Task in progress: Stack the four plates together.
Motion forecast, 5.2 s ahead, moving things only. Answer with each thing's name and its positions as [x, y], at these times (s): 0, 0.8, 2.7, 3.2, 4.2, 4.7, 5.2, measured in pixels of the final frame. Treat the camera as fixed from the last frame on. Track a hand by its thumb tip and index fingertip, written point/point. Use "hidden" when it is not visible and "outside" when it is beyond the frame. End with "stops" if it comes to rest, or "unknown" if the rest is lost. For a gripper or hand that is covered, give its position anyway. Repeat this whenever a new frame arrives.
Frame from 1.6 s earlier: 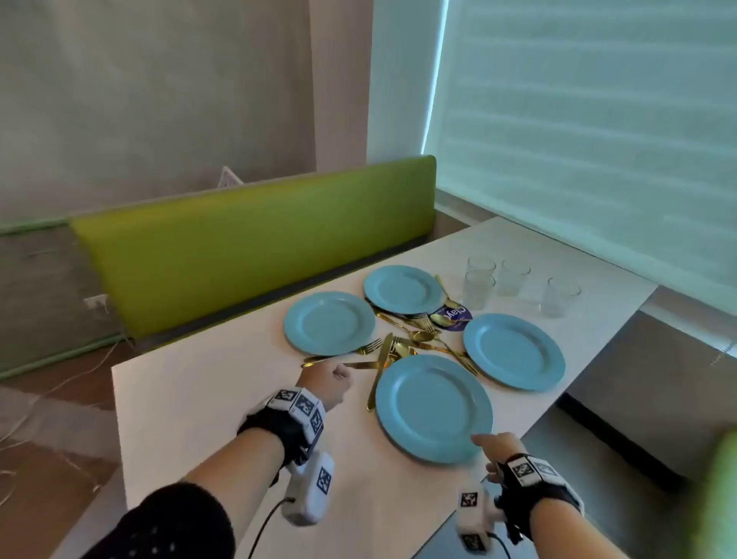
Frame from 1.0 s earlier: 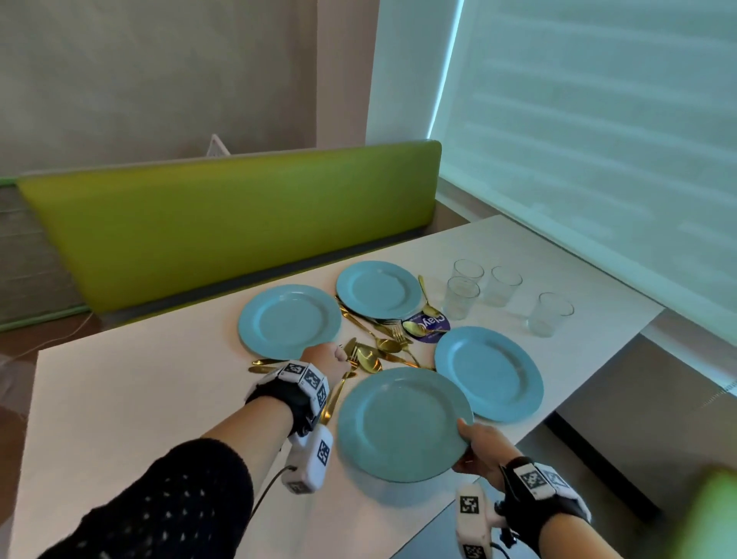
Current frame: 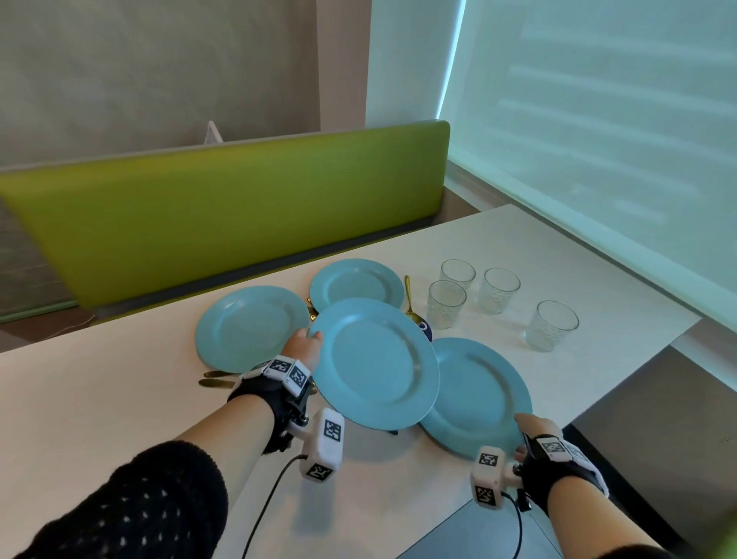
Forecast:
light blue plate: [374, 363] [405, 359] [357, 321] [323, 302] [311, 292] [295, 296] [293, 295]
light blue plate: [474, 398] [501, 381] hidden hidden hidden hidden hidden
light blue plate: [252, 328] [252, 328] [253, 327] [242, 302] hidden hidden hidden
light blue plate: [356, 284] [356, 284] [356, 284] [356, 284] [356, 284] [371, 293] [370, 293]
left hand: [317, 331]/[317, 336] [331, 330]/[332, 340] [203, 341]/[202, 349] [202, 307]/[205, 307] [247, 268]/[260, 284] [223, 281]/[233, 296] [226, 285]/[229, 299]
right hand: [513, 419]/[517, 426] [535, 389]/[524, 401] [401, 285]/[394, 304] [373, 269]/[362, 289] [352, 291]/[357, 287] [392, 294]/[403, 296] [394, 302]/[397, 306]

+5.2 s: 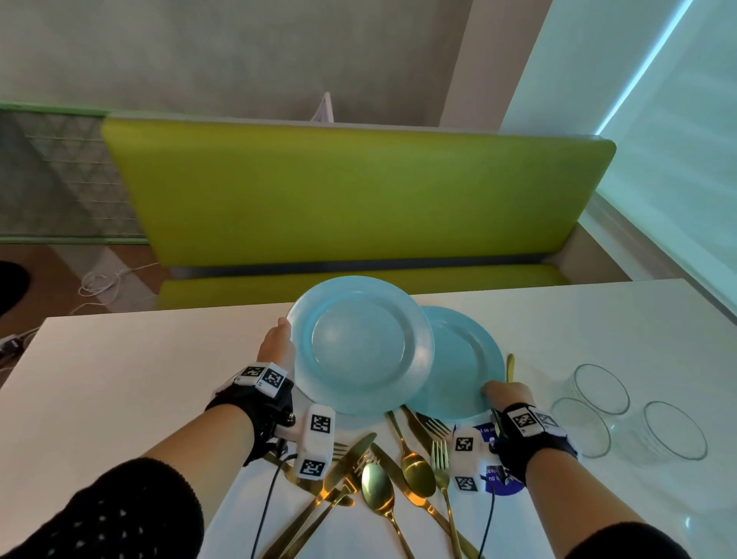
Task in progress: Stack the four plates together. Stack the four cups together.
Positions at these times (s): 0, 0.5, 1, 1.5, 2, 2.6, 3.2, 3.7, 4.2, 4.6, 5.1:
light blue plate: [359, 343] [382, 350] [368, 371] [259, 412] [188, 451] [156, 436] [148, 389] [152, 382] [138, 366] stops
light blue plate: [455, 363] [474, 344] [438, 375] hidden hidden hidden hidden hidden hidden hidden hidden
left hand: [282, 320]/[284, 331] [303, 323]/[307, 337] [261, 337]/[273, 350] [131, 384]/[144, 399] [57, 436]/[66, 458] [15, 414]/[18, 442] [18, 368]/[20, 389] [23, 363]/[16, 384] [134, 351]/[115, 349] [330, 376]/[309, 355] [463, 378]/[440, 354]
right hand: [487, 395]/[489, 400] [506, 348]/[485, 355] [441, 392]/[431, 391] [302, 435]/[281, 444] [213, 459]/[190, 466] [186, 433]/[201, 420] [155, 380]/[155, 388] [138, 363]/[190, 368] [263, 395]/[285, 407] [523, 496]/[523, 523] [543, 462]/[592, 447]

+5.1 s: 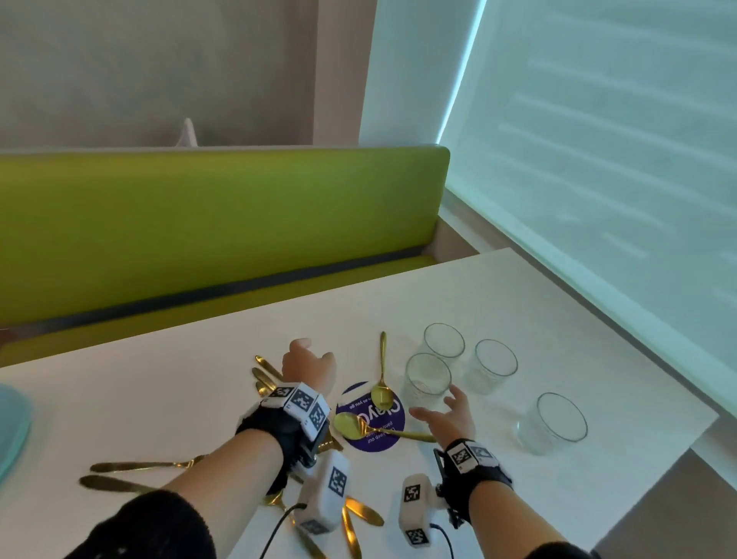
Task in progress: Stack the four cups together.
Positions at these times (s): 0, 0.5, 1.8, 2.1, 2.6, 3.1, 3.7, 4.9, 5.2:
clear drinking glass: [425, 382] [424, 378] [340, 354] [325, 365] [242, 425] outside outside outside outside
clear drinking glass: [441, 347] [441, 347] [441, 346] [439, 346] [379, 394] outside outside outside outside
left hand: [325, 355]/[306, 341] [380, 387]/[362, 357] [363, 374]/[329, 351] [346, 388]/[313, 363] [270, 448]/[237, 415] outside outside outside outside
right hand: [409, 411]/[447, 389] [404, 395]/[434, 376] [417, 360]/[460, 352] [418, 361]/[449, 352] [353, 412]/[389, 386] outside/[125, 543] outside outside outside

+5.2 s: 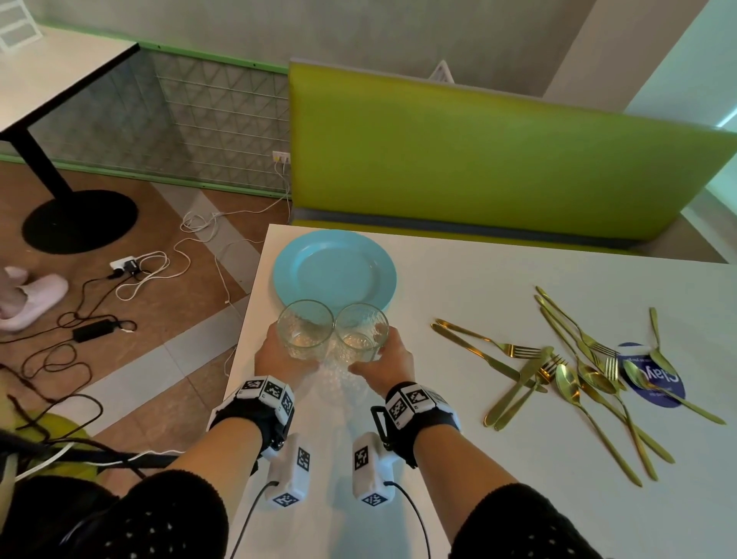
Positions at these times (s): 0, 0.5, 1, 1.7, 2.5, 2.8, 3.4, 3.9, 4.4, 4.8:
clear drinking glass: outside outside outside outside outside outside outside outside [698, 346] [637, 343]
left hand: [317, 365]/[289, 329] [325, 362]/[251, 317] [428, 283]/[372, 245] [671, 312]/[658, 289] [671, 312]/[654, 293] [720, 351]/[690, 316] outside outside [720, 381]/[678, 339] [665, 383]/[622, 333]
right hand: [352, 364]/[377, 327] [366, 365]/[393, 325] [509, 354]/[546, 320] outside outside outside outside outside outside [731, 397]/outside

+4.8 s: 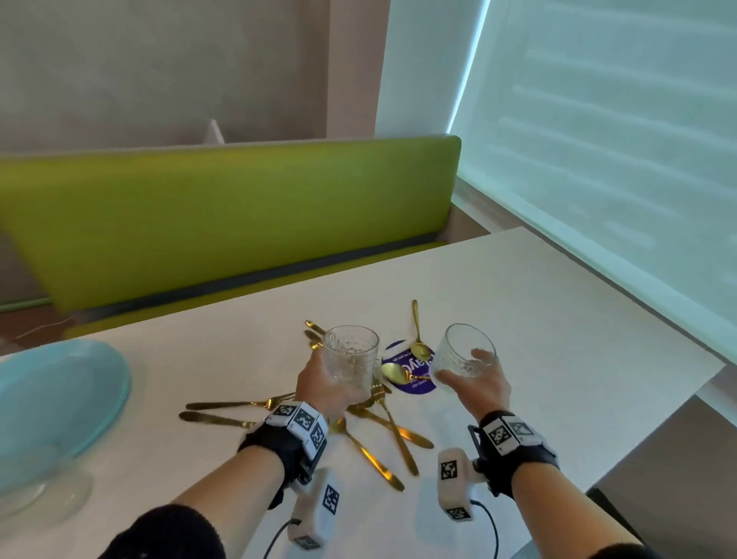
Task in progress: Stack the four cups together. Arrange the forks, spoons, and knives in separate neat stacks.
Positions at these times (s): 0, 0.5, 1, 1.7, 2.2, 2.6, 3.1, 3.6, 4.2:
clear drinking glass: [349, 360] [95, 508] outside outside outside outside outside stops
clear drinking glass: [462, 356] [186, 487] outside outside outside outside [3, 556] stops
left hand: [371, 391]/[340, 353] outside/[78, 499] outside outside outside outside outside [208, 419]/[207, 389] [235, 405]/[242, 403]
right hand: [436, 374]/[467, 353] [151, 535]/[210, 469] outside/[86, 531] outside/[62, 546] outside/[73, 526] outside/[72, 520] outside/[137, 461] [280, 465]/[296, 440] [318, 442]/[325, 451]

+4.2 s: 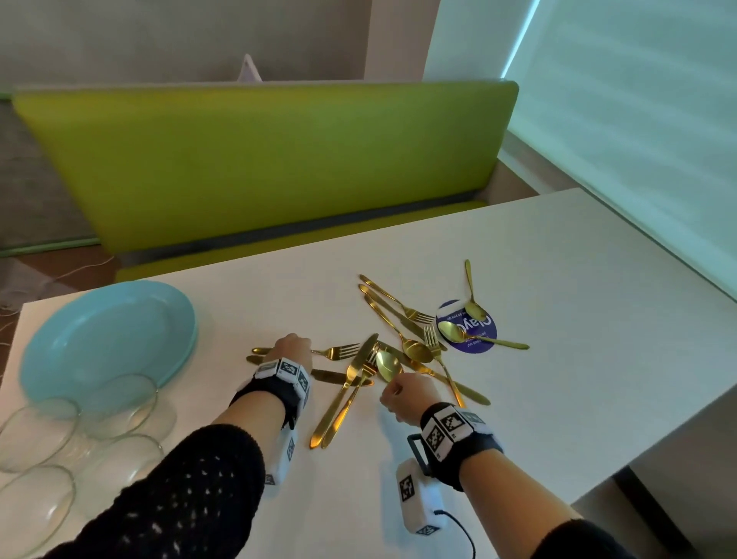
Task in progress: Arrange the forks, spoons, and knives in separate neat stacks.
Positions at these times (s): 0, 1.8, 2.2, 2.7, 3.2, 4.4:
gold fork: [313, 352] [333, 320] [352, 327] [371, 324] [347, 320] [354, 322]
gold fork: [349, 403] [351, 343] [350, 338] [373, 321] [349, 317] [355, 318]
gold fork: [443, 367] [443, 367] [443, 367] [443, 367] [441, 361] [356, 328]
left hand: [301, 352]/[305, 350] [332, 333]/[337, 340] [350, 327]/[356, 334] [361, 328]/[370, 343] [338, 324]/[344, 330] [353, 330]/[360, 330]
right hand: [384, 391]/[389, 399] [350, 343]/[353, 353] [349, 340]/[351, 347] [360, 345]/[361, 353] [450, 369]/[457, 374] [353, 333]/[356, 340]

